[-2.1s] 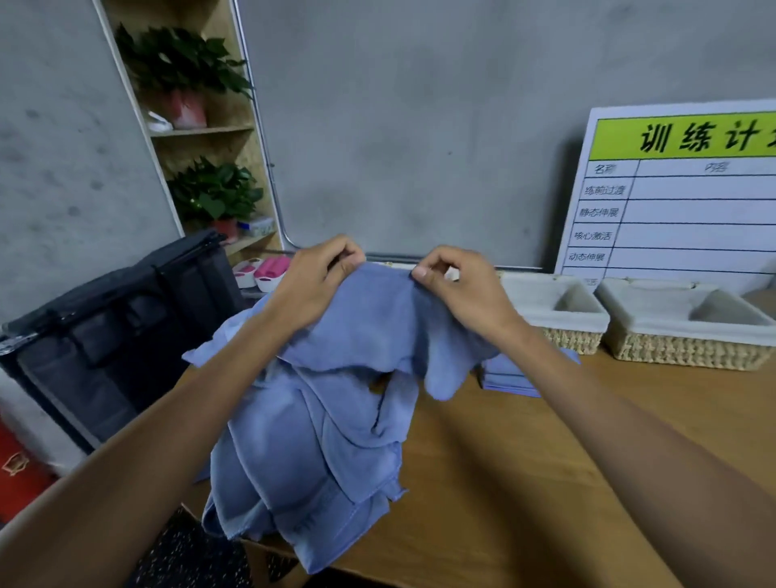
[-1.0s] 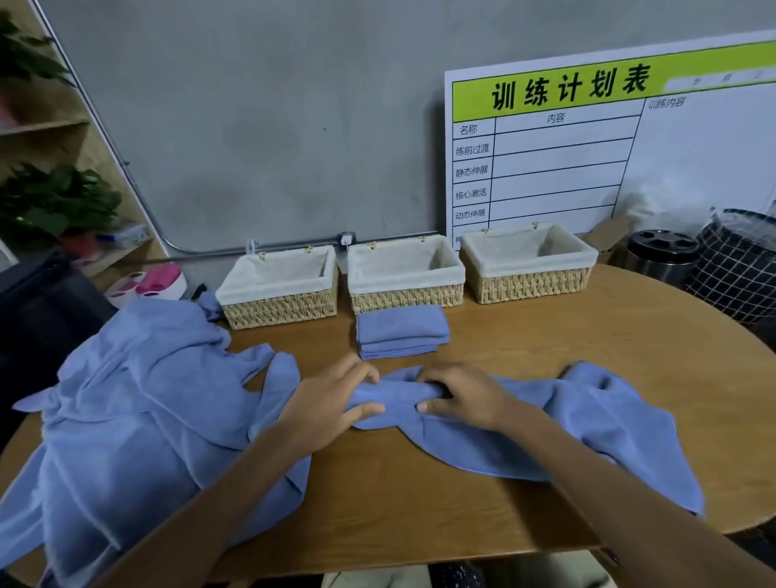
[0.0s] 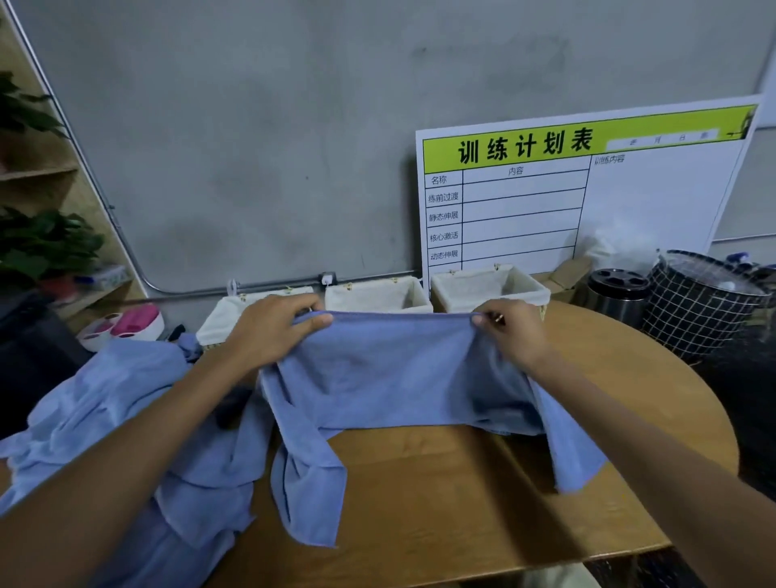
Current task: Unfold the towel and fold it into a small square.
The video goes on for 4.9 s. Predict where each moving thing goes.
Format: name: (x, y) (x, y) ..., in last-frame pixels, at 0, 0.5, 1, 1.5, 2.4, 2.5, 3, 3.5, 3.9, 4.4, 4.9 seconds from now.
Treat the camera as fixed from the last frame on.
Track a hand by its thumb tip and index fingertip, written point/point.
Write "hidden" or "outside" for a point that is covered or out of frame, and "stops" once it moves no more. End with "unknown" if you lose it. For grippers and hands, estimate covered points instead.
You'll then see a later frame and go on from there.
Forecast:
blue towel: (406, 373) (381, 320) (393, 308) (415, 414) (471, 481) (470, 484) (457, 471) (458, 462) (458, 466) (462, 459) (455, 449)
left hand: (329, 315)/(312, 323) (283, 223)/(259, 230) (197, 116)/(180, 138) (316, 301)/(301, 312) (392, 440)/(389, 423) (391, 445)/(389, 423) (370, 436)/(358, 408) (338, 436)/(323, 401) (348, 435)/(327, 399) (345, 438)/(326, 400) (332, 427)/(327, 427)
right hand: (479, 320)/(477, 327) (542, 227)/(526, 228) (617, 151)/(588, 127) (529, 268)/(527, 280) (530, 373)/(525, 368) (532, 373)/(526, 369) (540, 379)/(537, 361) (562, 353)/(556, 352) (562, 365)/(559, 353) (588, 349)/(584, 350) (601, 358)/(595, 364)

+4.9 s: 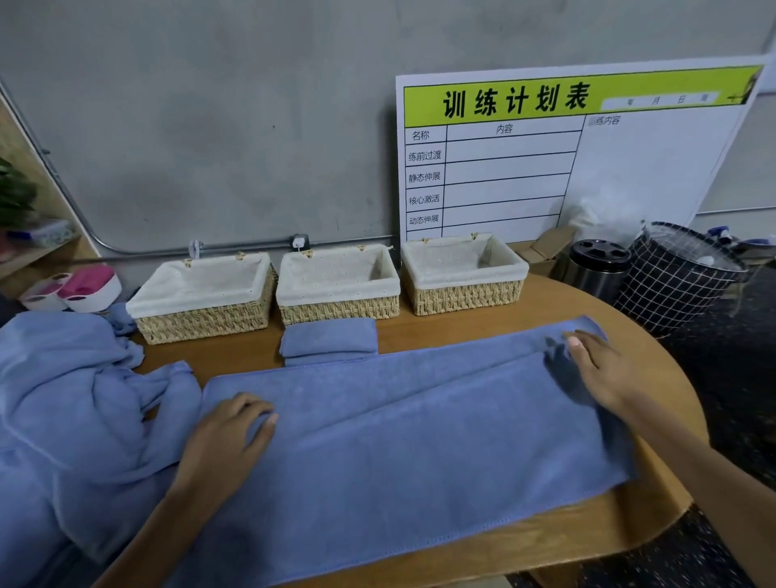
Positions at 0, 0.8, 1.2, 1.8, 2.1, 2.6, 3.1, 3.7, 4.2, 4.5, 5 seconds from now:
blue towel: (412, 436) (406, 434) (408, 435) (409, 439) (404, 439) (394, 433) (400, 435) (409, 433) (408, 432) (412, 439) (410, 447)
left hand: (273, 415)/(272, 412) (310, 452)/(300, 400) (310, 452)/(298, 397) (314, 454)/(295, 397) (315, 457)/(297, 398) (594, 432)/(583, 388) (607, 447)/(587, 391) (610, 455)/(583, 391) (561, 423)/(539, 385) (347, 381)/(348, 380) (263, 374)/(264, 378)
right hand: (576, 341)/(569, 345) (600, 359)/(596, 336) (569, 371)/(569, 350) (566, 388)/(565, 358) (575, 389)/(575, 364) (651, 399)/(633, 372) (622, 384)/(628, 364) (662, 389)/(666, 391) (597, 404)/(583, 375) (530, 361)/(527, 362) (471, 348)/(474, 346)

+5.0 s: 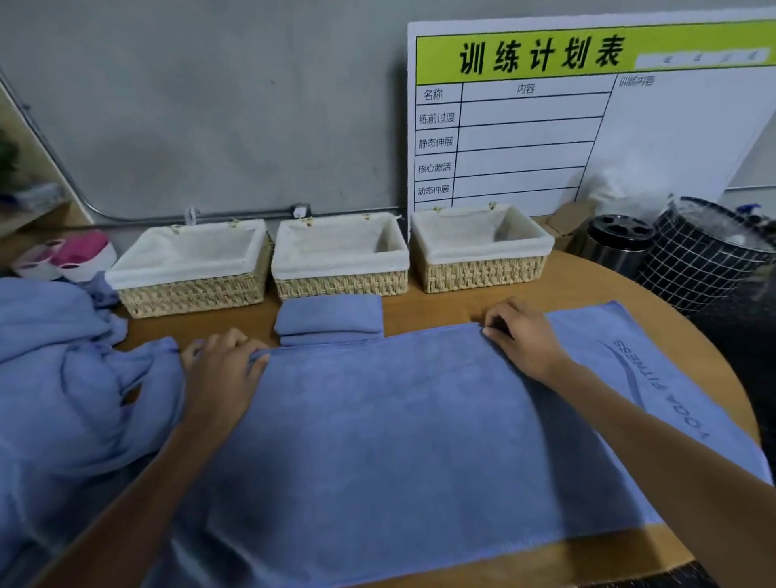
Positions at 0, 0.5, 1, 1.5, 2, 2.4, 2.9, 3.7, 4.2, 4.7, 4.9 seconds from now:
blue towel: (418, 436) (407, 442) (404, 434) (413, 441) (412, 421) (415, 432) (423, 442) (422, 442) (428, 426) (436, 423) (450, 424)
left hand: (257, 354)/(259, 359) (234, 350)/(240, 356) (254, 380)/(253, 397) (268, 440)/(272, 440) (242, 421)/(248, 417) (239, 451)/(256, 426) (230, 459)/(245, 428) (225, 515)/(228, 478) (318, 437)/(309, 393) (237, 401)/(250, 386) (210, 393)/(232, 373)
right hand: (488, 330)/(491, 329) (514, 325)/(516, 319) (516, 368)/(516, 361) (537, 407)/(544, 395) (547, 415)/(559, 412) (580, 425)/(573, 423) (604, 434)/(588, 424) (582, 428)/(612, 440) (457, 422)/(445, 373) (477, 410)/(465, 371) (424, 417)/(421, 397)

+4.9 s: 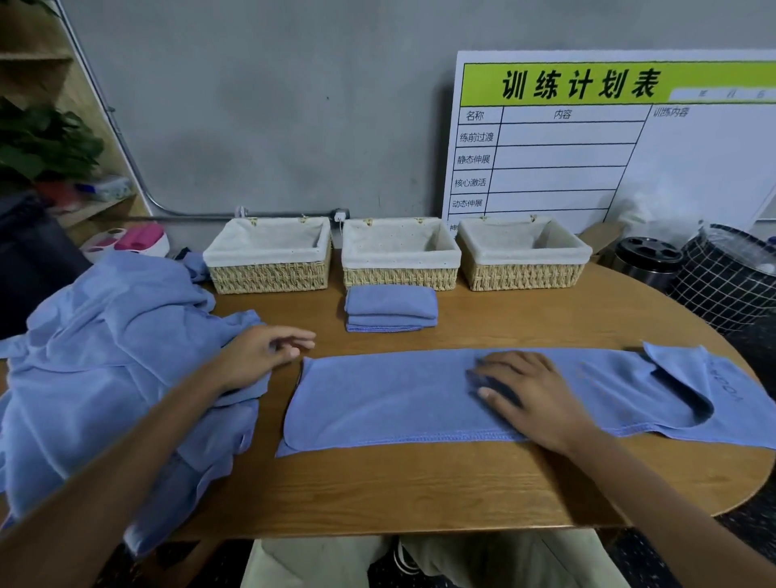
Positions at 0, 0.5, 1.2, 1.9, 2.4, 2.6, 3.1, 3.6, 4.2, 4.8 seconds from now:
blue towel: (503, 394) (485, 392) (486, 394) (500, 396) (505, 394) (500, 394) (505, 397) (504, 398) (515, 394) (518, 394)
left hand: (296, 356)/(316, 340) (311, 364)/(315, 361) (296, 357)/(304, 360) (360, 403)/(356, 360) (392, 403)/(380, 359) (382, 408)/(365, 359) (386, 410)/(364, 360) (571, 377)/(555, 364) (697, 357)/(694, 360) (723, 369)/(731, 369)
right hand: (483, 384)/(475, 374) (337, 404)/(331, 386) (333, 413)/(327, 387) (392, 390)/(385, 384) (450, 396)/(445, 356) (461, 393)/(457, 353) (527, 394)/(521, 358) (644, 357)/(633, 355) (736, 377)/(729, 371) outside

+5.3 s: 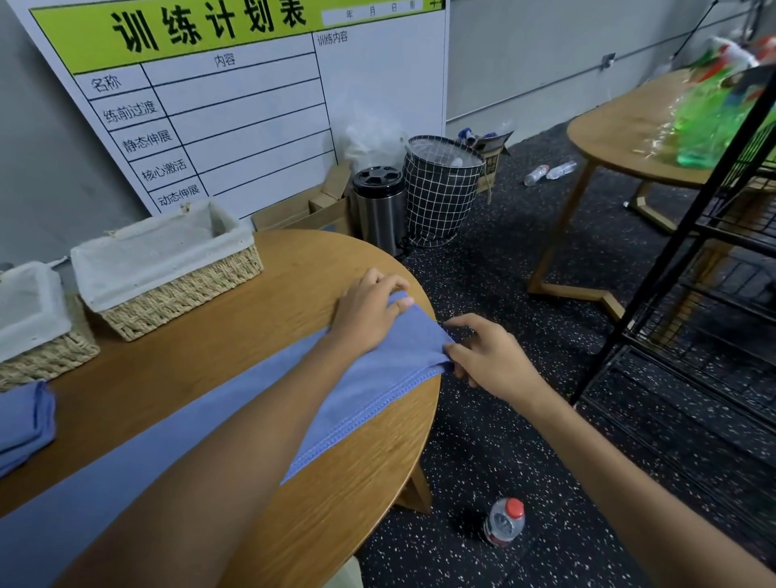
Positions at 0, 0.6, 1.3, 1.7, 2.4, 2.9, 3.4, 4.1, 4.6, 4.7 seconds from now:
blue towel: (212, 451) (210, 446) (184, 458) (200, 461) (139, 516) outside outside outside outside outside
left hand: (408, 299)/(407, 289) (412, 292)/(412, 286) (411, 365)/(400, 371) (393, 287)/(388, 275) (265, 229)/(290, 219) outside outside outside outside (19, 485)/(26, 453)
right hand: (447, 344)/(444, 327) (444, 321)/(450, 316) (445, 320)/(447, 317) (440, 321)/(450, 314) (332, 293)/(334, 262) outside outside (74, 509)/(96, 440) (159, 471)/(190, 453) (153, 458)/(179, 449)

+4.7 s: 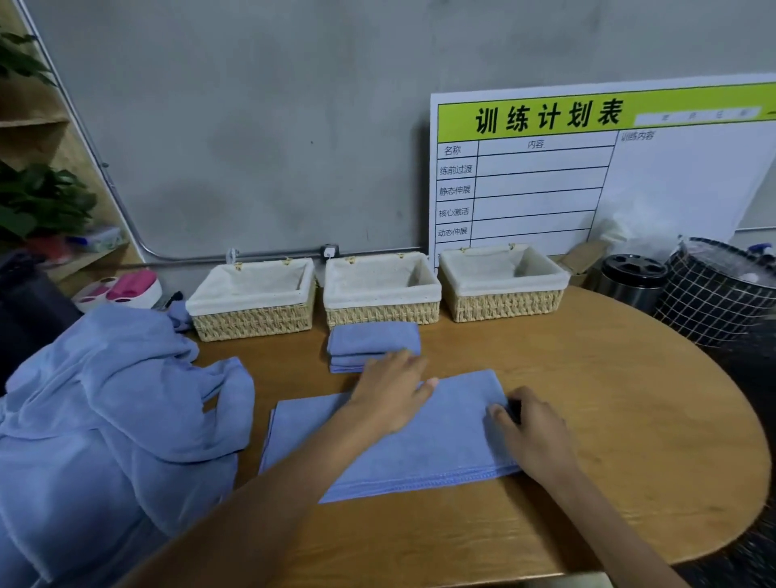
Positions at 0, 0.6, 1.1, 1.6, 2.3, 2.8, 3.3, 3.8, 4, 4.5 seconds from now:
blue towel: (394, 436) (447, 429) (416, 428) (383, 438) (392, 446) (381, 427) (375, 407) (370, 410) (372, 419) (376, 429)
left hand: (434, 378)/(425, 362) (533, 356)/(539, 356) (393, 276)/(434, 315) (331, 357)/(348, 372) (376, 415)/(367, 387) (383, 377)/(377, 356) (357, 360)/(344, 363) (333, 376)/(334, 373) (336, 382)/(339, 380) (372, 406)/(372, 394)
right hand: (494, 405)/(507, 408) (556, 399)/(572, 375) (440, 402)/(448, 365) (345, 441)/(352, 443) (417, 427)/(446, 416) (396, 389)/(402, 372) (411, 351)/(414, 339) (406, 378)/(404, 357) (416, 394)/(410, 382) (378, 403)/(400, 402)

